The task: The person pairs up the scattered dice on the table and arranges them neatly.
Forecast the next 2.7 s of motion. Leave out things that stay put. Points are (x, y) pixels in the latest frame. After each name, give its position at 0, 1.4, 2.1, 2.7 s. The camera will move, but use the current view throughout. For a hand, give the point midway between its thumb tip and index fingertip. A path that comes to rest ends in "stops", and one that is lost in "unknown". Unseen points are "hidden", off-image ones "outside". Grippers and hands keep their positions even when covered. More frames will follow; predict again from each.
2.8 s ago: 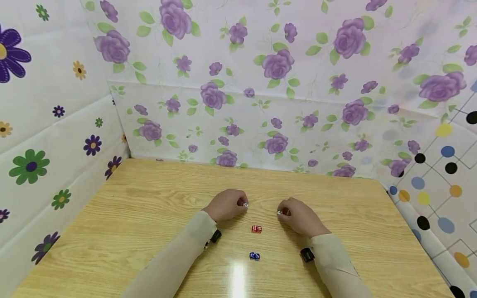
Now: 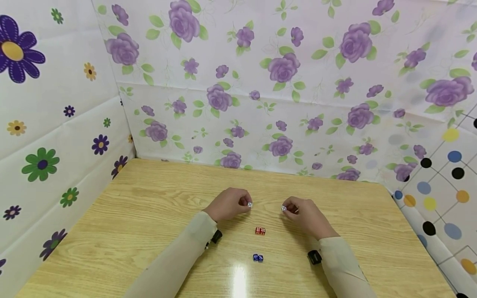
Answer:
small white die: (284, 208) (284, 210) (279, 213) (271, 211)
right hand: (279, 209) (279, 211) (275, 214) (268, 212)

